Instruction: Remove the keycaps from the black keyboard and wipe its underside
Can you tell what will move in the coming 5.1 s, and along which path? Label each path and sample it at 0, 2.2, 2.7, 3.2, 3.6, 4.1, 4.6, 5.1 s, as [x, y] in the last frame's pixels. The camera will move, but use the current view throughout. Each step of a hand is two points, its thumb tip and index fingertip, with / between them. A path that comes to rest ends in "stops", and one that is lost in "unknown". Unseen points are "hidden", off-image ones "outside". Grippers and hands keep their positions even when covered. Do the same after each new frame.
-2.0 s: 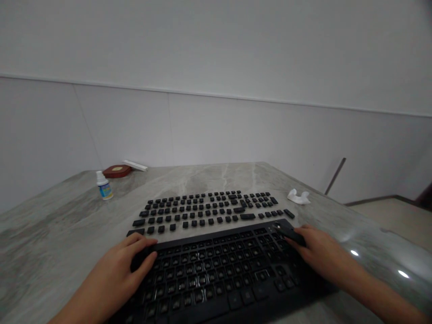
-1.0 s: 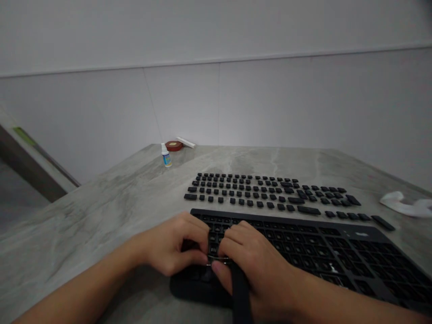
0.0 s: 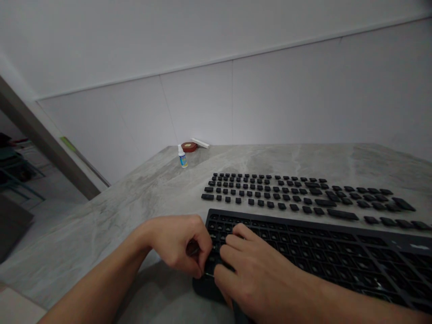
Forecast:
black wire keycap puller: [238, 311] [252, 261] [242, 261] [234, 280] [235, 306] [224, 317] [218, 318] [213, 309]
right hand: [221, 282]/[230, 289] [226, 250]/[242, 259] [224, 251]/[239, 259] [224, 265]/[230, 261] [216, 280]/[223, 278] [213, 278]/[221, 288] [212, 280]/[219, 290] [210, 276]/[211, 280]

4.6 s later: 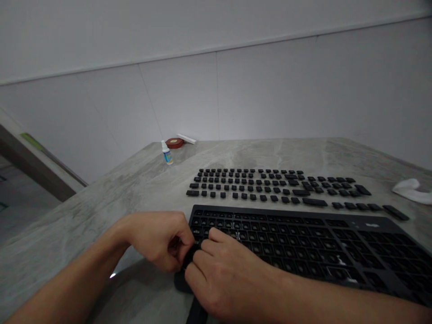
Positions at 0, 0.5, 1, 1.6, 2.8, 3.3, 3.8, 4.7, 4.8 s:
black wire keycap puller: [198, 310] [193, 303] [187, 311] [199, 301] [187, 297] [181, 279] [178, 285] [186, 280] [187, 275]
left hand: [167, 264]/[173, 268] [175, 256]/[178, 262] [179, 256]/[182, 266] [181, 255]/[181, 263] [188, 257]/[185, 260] [183, 266]/[188, 260] [183, 267]/[185, 262] [191, 267]/[187, 262] [194, 262]/[189, 263]
right hand: [192, 275]/[199, 283] [191, 272]/[192, 275] [187, 276]/[195, 287] [194, 279]/[191, 273] [201, 285]/[194, 273] [187, 274]/[191, 271] [183, 278]/[188, 271] [185, 274]/[195, 267] [189, 267]/[197, 261]

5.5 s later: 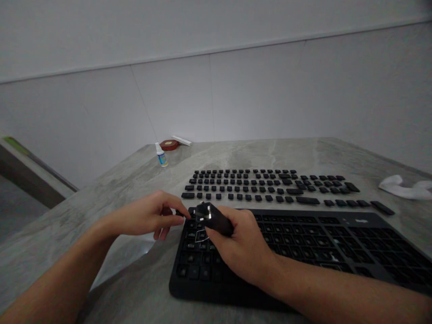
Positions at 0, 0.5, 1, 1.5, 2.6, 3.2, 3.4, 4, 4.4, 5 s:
black wire keycap puller: [216, 221] [222, 215] [219, 219] [220, 221] [225, 211] [225, 211] [224, 211] [224, 211] [223, 212] [193, 267]
small black keycap: [186, 217] [179, 210] [183, 209] [183, 208] [183, 205] stops
left hand: [184, 224]/[184, 227] [179, 216]/[182, 216] [180, 213]/[186, 215] [178, 208]/[188, 206] [183, 207]/[185, 207] [184, 207]/[186, 207] [184, 207]/[186, 208] [184, 206]/[186, 208] [186, 203]/[186, 207] [183, 254]/[185, 259]
right hand: [210, 228]/[217, 240] [215, 221]/[227, 235] [215, 226]/[225, 237] [215, 228]/[228, 239] [216, 217]/[228, 232] [214, 216]/[227, 232] [215, 217]/[228, 233] [216, 216]/[228, 231] [214, 217]/[225, 232] [207, 264]/[193, 261]

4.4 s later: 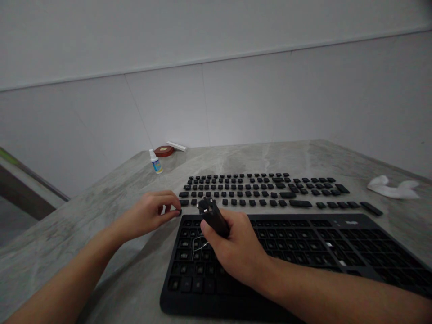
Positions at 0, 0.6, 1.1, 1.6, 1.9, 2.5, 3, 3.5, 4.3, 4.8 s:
black wire keycap puller: [215, 220] [184, 279] [197, 292] [212, 315] [211, 318] [209, 317] [207, 314] [187, 301] [189, 282] [192, 272]
left hand: [179, 211]/[180, 215] [175, 266]/[177, 271] [181, 279]/[173, 280] [173, 294]/[172, 299] [171, 296]/[172, 303] [172, 282]/[175, 289] [180, 281]/[181, 284] [180, 271]/[186, 284] [192, 271]/[194, 278] [195, 294]/[172, 298]
right hand: [205, 225]/[217, 240] [199, 275]/[184, 273] [193, 272]/[200, 266] [203, 314]/[207, 300] [203, 321]/[208, 299] [199, 310]/[207, 294] [197, 303]/[209, 297] [204, 301]/[208, 301] [197, 289]/[205, 298] [184, 284]/[194, 296]

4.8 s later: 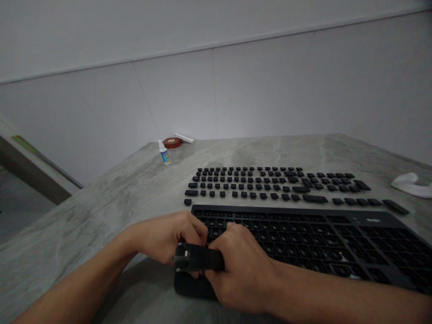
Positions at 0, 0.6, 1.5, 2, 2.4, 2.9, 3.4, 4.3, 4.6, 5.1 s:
black keyboard: [300, 256] [300, 256] [300, 256] [295, 255] [298, 255] [291, 250] [295, 253] stops
black wire keycap puller: [205, 259] [202, 261] [234, 229] [293, 227] [309, 257] stops
small black keycap: hidden hidden [205, 251] [197, 193] [199, 195] [199, 198] stops
left hand: [210, 279]/[187, 282] [209, 292]/[190, 286] [199, 263]/[208, 258] [198, 193]/[199, 194] [196, 196]/[198, 198] [198, 199]/[195, 203] [197, 202]/[198, 204] stops
right hand: [197, 269]/[207, 281] [195, 272]/[205, 284] [217, 235]/[220, 257] [289, 211]/[274, 207] [284, 229]/[260, 214] stops

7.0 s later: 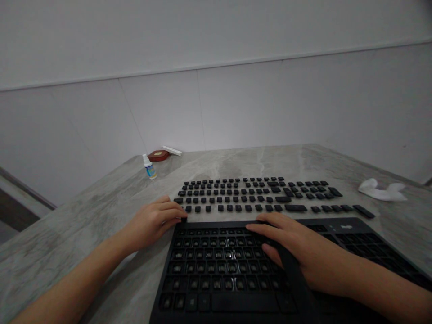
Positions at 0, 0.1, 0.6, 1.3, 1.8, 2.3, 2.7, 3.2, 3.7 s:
black wire keycap puller: [293, 274] [293, 275] [293, 276] [272, 292] [251, 295] [231, 321] outside outside outside
left hand: [180, 218]/[187, 220] [180, 218]/[187, 219] [157, 196]/[166, 211] [212, 268]/[214, 275] [193, 249]/[208, 251] [182, 283]/[186, 301] [176, 313]/outside [177, 306]/[175, 314] [186, 289]/[188, 303]
right hand: [267, 245]/[246, 230] [268, 246]/[247, 229] [266, 245]/[247, 230] [209, 269]/[223, 286] [215, 296]/[203, 267] [211, 304]/[201, 293] [203, 310]/[201, 316] [208, 311]/[202, 321] [205, 303]/[200, 303]

